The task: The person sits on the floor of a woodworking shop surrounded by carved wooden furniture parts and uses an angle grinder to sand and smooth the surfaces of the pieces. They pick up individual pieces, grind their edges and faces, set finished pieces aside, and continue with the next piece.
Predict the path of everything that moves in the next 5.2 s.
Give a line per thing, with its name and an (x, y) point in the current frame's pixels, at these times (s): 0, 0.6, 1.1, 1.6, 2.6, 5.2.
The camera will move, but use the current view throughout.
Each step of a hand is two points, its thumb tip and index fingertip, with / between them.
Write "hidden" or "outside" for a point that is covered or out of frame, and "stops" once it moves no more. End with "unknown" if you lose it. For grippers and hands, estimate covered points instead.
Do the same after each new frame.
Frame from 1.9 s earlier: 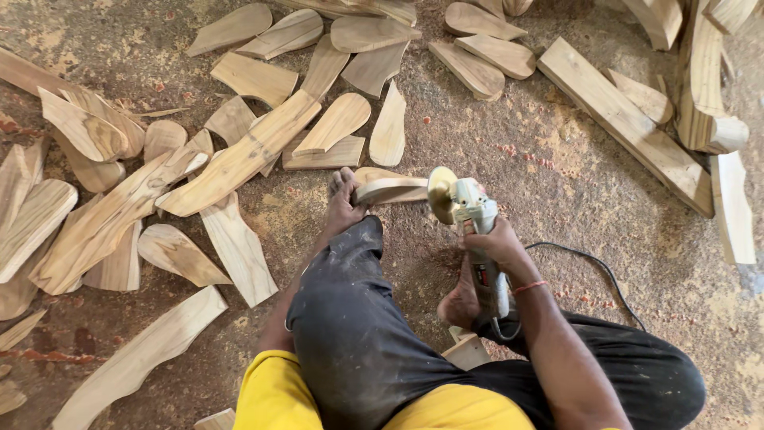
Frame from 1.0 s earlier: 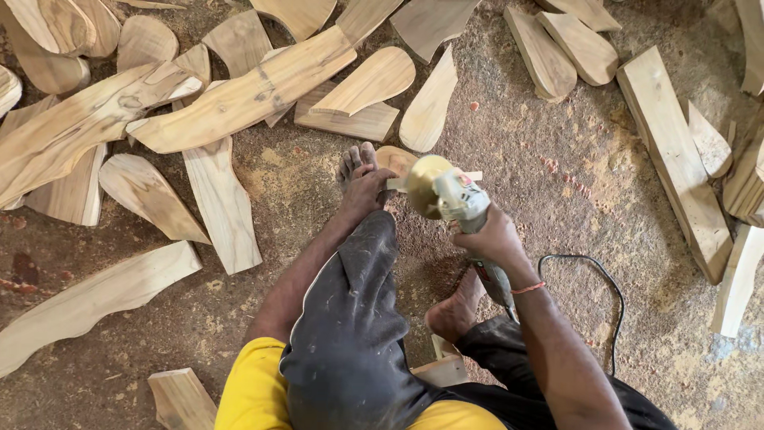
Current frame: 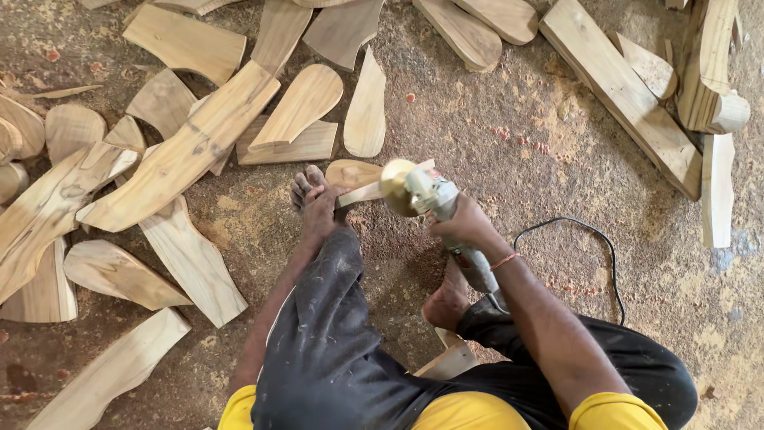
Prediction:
angle grinder: (449, 217) (477, 205) (472, 212) (451, 215) (462, 216) hidden
short carved wooden piece: (375, 190) (384, 177) (383, 185) (377, 191) (382, 196) outside
left hand: (354, 203)/(349, 188) (352, 208)/(344, 191) (367, 204)/(363, 185) (358, 212)/(356, 194) (353, 216)/(354, 196) outside
right hand: (433, 232)/(442, 206) (459, 212)/(470, 199) (459, 228)/(470, 209) (438, 236)/(451, 208) (452, 230)/(461, 204) (542, 125)/(548, 125)

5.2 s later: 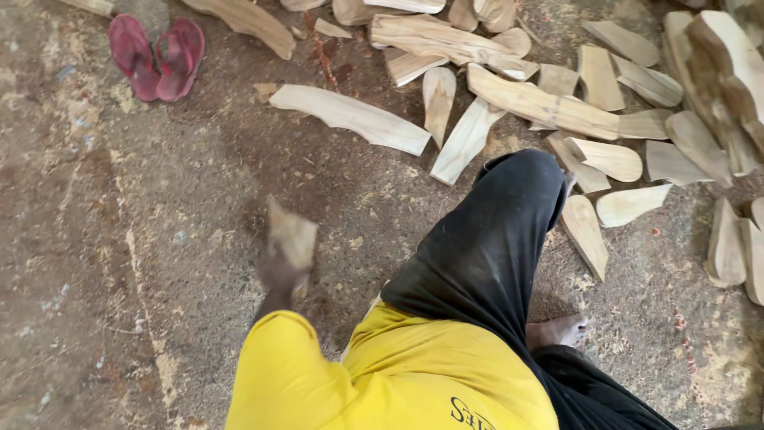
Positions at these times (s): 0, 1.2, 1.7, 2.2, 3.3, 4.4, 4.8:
angle grinder: hidden outside outside outside (605, 376) (661, 412) (599, 377)
short carved wooden piece: (292, 239) (221, 269) hidden hidden hidden hidden hidden
long wavy wooden piece: (470, 134) (458, 176) (463, 175) (616, 281) (577, 292) (584, 285) (590, 284)
left hand: (315, 262)/(278, 232) (396, 196)/(398, 201) (380, 163)/(370, 154) (528, 239)/(528, 231) (477, 252)/(489, 244) (493, 241)/(501, 234) (505, 237)/(513, 227)
right hand: (744, 352)/(744, 359) (762, 421)/outside outside outside (593, 374)/(608, 377) (633, 406)/(664, 419) (589, 374)/(598, 373)

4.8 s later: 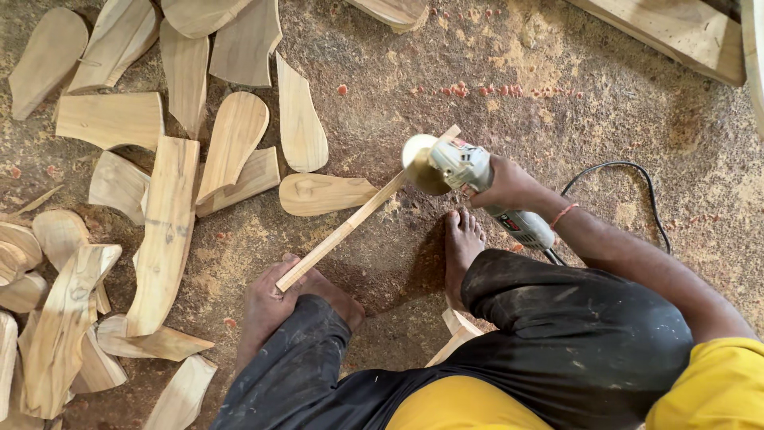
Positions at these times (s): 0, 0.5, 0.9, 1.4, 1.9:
angle grinder: (482, 186) (473, 179) (476, 158) (499, 139) (530, 161)
right hand: (475, 204)/(479, 177) (467, 200)/(475, 169) (484, 189)/(494, 150) (502, 173)/(517, 140) (512, 173)/(522, 151)

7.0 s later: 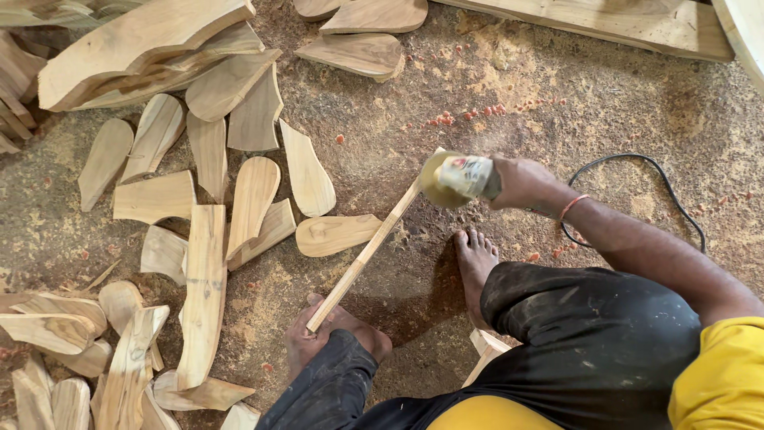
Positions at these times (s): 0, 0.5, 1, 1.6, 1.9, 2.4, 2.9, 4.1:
angle grinder: (480, 180) (505, 175) (518, 181) (465, 201) (459, 203) (450, 188) (475, 160) (451, 180)
long wavy wooden piece: hidden hidden (384, 232) (403, 209) stops
right hand: (494, 208)/(495, 172) (497, 194)/(497, 169) (508, 202)/(511, 175) (466, 226)/(464, 188) (461, 227)/(457, 185) (469, 215)/(467, 172) (484, 186)/(487, 145) (466, 203)/(461, 161)

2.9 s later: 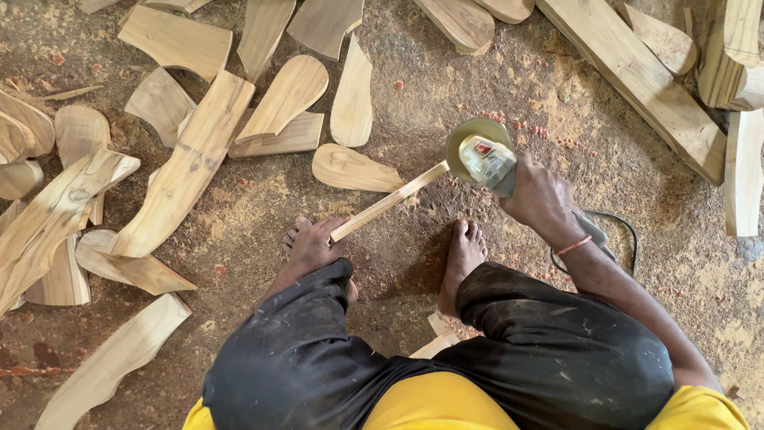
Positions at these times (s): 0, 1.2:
angle grinder: (506, 173) (476, 181)
right hand: (503, 199)/(522, 166) (480, 207)/(492, 169)

